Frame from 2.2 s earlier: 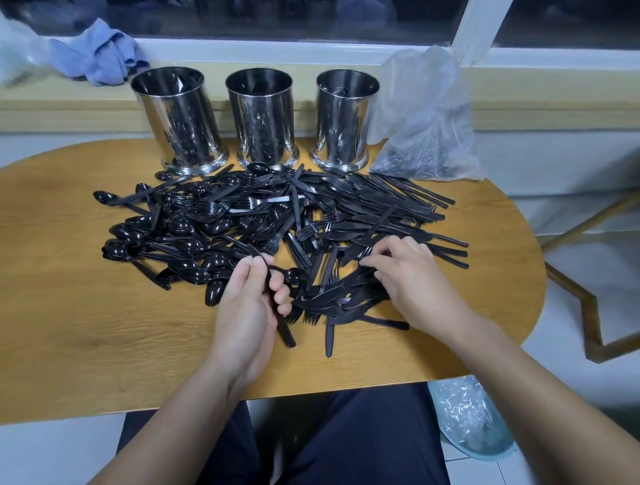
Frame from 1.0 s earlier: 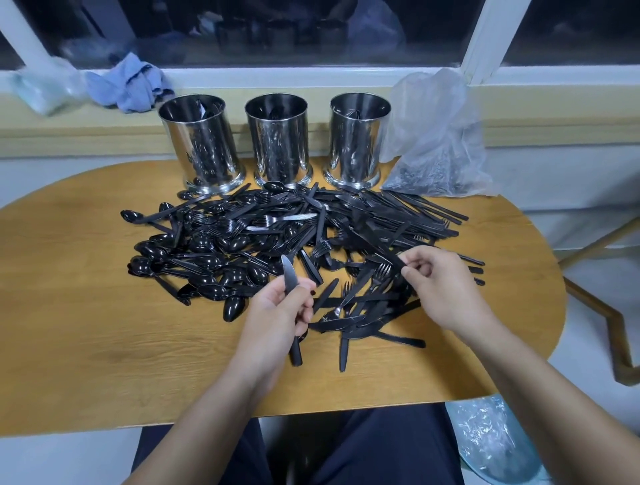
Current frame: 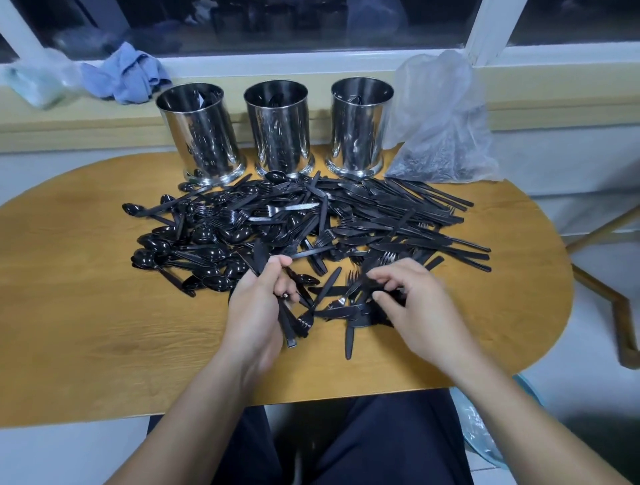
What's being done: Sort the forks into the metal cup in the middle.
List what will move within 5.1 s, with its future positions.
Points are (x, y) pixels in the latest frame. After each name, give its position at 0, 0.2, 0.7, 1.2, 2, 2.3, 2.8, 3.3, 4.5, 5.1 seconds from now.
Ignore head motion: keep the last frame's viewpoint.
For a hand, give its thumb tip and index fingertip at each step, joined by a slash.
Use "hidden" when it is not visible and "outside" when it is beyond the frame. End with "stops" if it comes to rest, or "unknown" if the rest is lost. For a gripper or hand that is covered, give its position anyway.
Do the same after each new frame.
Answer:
bunch of black plastic knives: (276, 295) (285, 298) (297, 310) (310, 301) (331, 263) (328, 259) (324, 260) (314, 279) (324, 280) (322, 292)
left hand: (276, 260)/(291, 265) (290, 265)/(303, 269) (311, 284)/(318, 281) (328, 272)/(340, 266) (357, 246)/(363, 245) (352, 235)/(358, 243) (324, 226)/(335, 243) (326, 253)/(335, 267) (331, 259)/(340, 273) (337, 254)/(340, 265)
right hand: (376, 297)/(368, 279) (378, 304)/(370, 277) (390, 292)/(382, 286) (385, 244)/(387, 265) (380, 239)/(375, 246) (354, 254)/(350, 274) (384, 285)/(380, 277) (382, 330)/(384, 300) (390, 291)/(383, 282) (426, 291)/(427, 256)

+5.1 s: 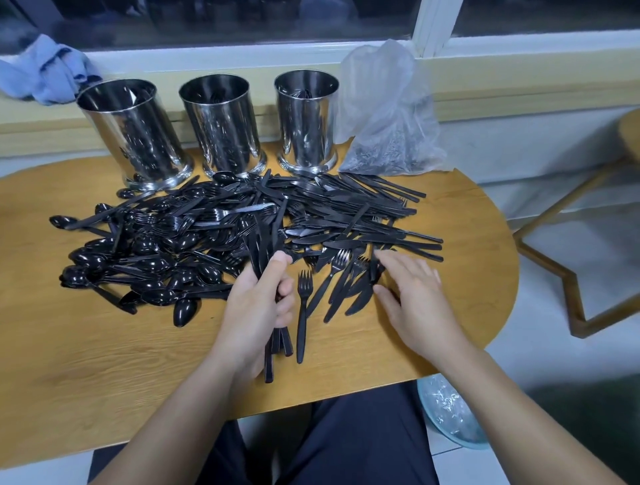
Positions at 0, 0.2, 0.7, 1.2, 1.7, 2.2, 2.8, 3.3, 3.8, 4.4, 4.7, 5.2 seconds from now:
bunch of black plastic knives: (270, 298) (272, 301) (272, 306) (270, 313) (278, 305) (281, 298) (276, 299) (272, 296) (257, 285) (267, 285) (259, 287) (262, 291)
left hand: (282, 257)/(288, 268) (286, 264)/(294, 274) (284, 268)/(293, 276) (274, 265)/(289, 276) (280, 253)/(293, 287) (279, 245)/(291, 262) (280, 250)/(290, 261) (286, 246)/(284, 258) (268, 245)/(280, 262) (271, 245)/(284, 273) (262, 241)/(266, 273) (262, 243)/(271, 259)
right hand: (380, 286)/(379, 251) (385, 281)/(381, 248) (381, 303)/(378, 291) (376, 310)/(388, 313) (307, 299)/(305, 309) (378, 219)/(364, 201) (358, 231)/(354, 218) (347, 218)/(346, 224) (316, 266)/(310, 284) (302, 268)/(305, 303) (377, 244)/(375, 230) (349, 232)/(345, 228)

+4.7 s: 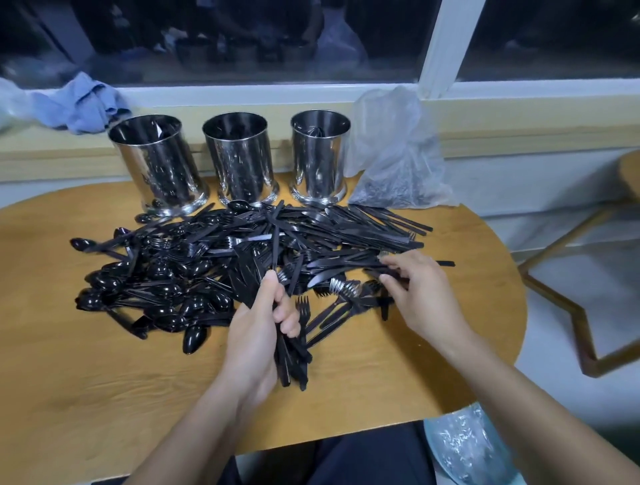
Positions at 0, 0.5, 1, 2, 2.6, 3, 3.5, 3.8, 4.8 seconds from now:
bunch of black plastic knives: (270, 318) (273, 322) (281, 317) (277, 326) (281, 319) (276, 322) (271, 329) (270, 329) (259, 328)
left hand: (275, 273)/(277, 304) (275, 274)/(283, 290) (298, 276)/(298, 286) (278, 278)/(280, 300) (301, 281)/(303, 285) (277, 283)/(278, 297) (273, 288)/(268, 302) (273, 287)/(271, 306) (267, 288)/(277, 308)
right hand: (385, 277)/(383, 263) (357, 263)/(354, 259) (347, 259)/(347, 276) (364, 271)/(362, 264) (330, 290)/(327, 308) (332, 291)/(325, 289) (353, 266)/(346, 252) (354, 264)/(352, 263) (295, 332)/(287, 346)

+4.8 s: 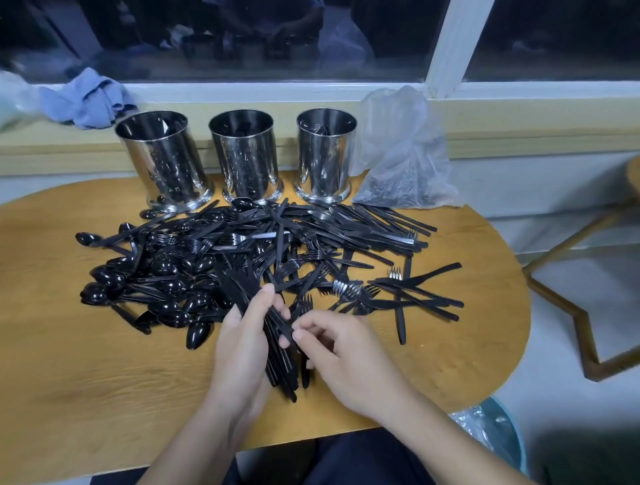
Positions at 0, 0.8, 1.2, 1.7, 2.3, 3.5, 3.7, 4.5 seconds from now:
bunch of black plastic knives: (264, 325) (306, 336) (313, 337) (327, 332) (320, 328) (334, 325) (339, 326) (325, 304)
left hand: (272, 286)/(282, 306) (320, 296)/(314, 303) (328, 298)/(324, 303) (356, 295)/(349, 298) (331, 287)/(323, 303) (362, 294)/(362, 303) (384, 314)/(369, 281) (350, 304)/(342, 303)
right hand: (300, 330)/(291, 343) (435, 310)/(433, 301) (425, 309)/(421, 302) (380, 316)/(380, 335) (408, 315)/(405, 300) (440, 302)/(422, 295) (393, 300)/(406, 315) (346, 300)/(350, 261)

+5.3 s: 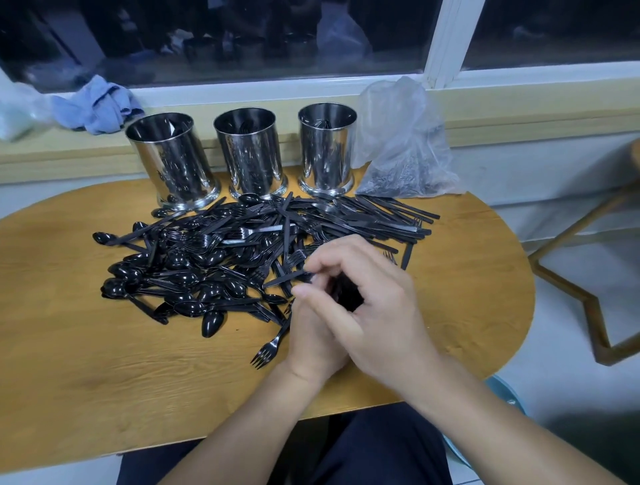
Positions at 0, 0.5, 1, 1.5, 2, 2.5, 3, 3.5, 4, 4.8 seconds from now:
bunch of black plastic knives: (345, 293) (344, 293) (347, 301) (237, 221) (117, 88) (177, 115) (180, 126) (175, 125) stops
bunch of black plastic forks: hidden hidden hidden hidden hidden hidden hidden hidden (277, 333) (262, 315)
black plastic fork: hidden hidden hidden (318, 331) (318, 331) (318, 331) (318, 331) (318, 331) (318, 331) (327, 310)
right hand: (305, 285)/(316, 272) (316, 280)/(318, 278) (324, 266)/(324, 272) (266, 194)/(266, 179) (168, 178)/(195, 143) (148, 164)/(191, 123) (154, 154)/(190, 127) (216, 189)/(220, 177) (318, 319)/(325, 323) (325, 323)/(336, 337)

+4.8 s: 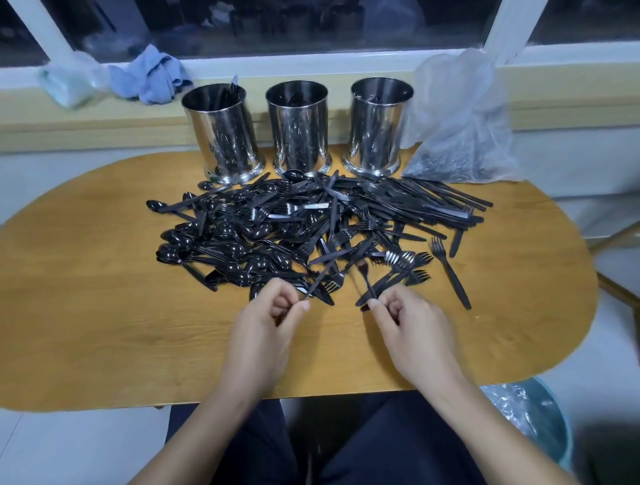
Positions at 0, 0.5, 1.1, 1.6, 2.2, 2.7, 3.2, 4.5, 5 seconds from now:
bunch of black plastic forks: (312, 288) (329, 303) (312, 313) (326, 314) (359, 300) (349, 303) (336, 307) (353, 298) (350, 301)
black plastic fork: (450, 273) (450, 273) (450, 273) (450, 273) (450, 273) (450, 273) (450, 273) (445, 270) (428, 280)
left hand: (306, 304)/(297, 311) (324, 299)/(323, 297) (307, 272)/(324, 281) (346, 279)/(342, 285) (382, 266)/(378, 276) (355, 273)/(362, 269) (353, 272)/(348, 278) (351, 259)/(362, 259) (359, 260)/(364, 269)
right hand: (373, 302)/(384, 317) (354, 316)/(348, 311) (380, 298)/(391, 267) (387, 311)/(397, 298) (387, 311)/(381, 305) (410, 264)/(417, 272) (368, 283)/(396, 302) (435, 264)/(455, 259) (428, 280)/(441, 295)

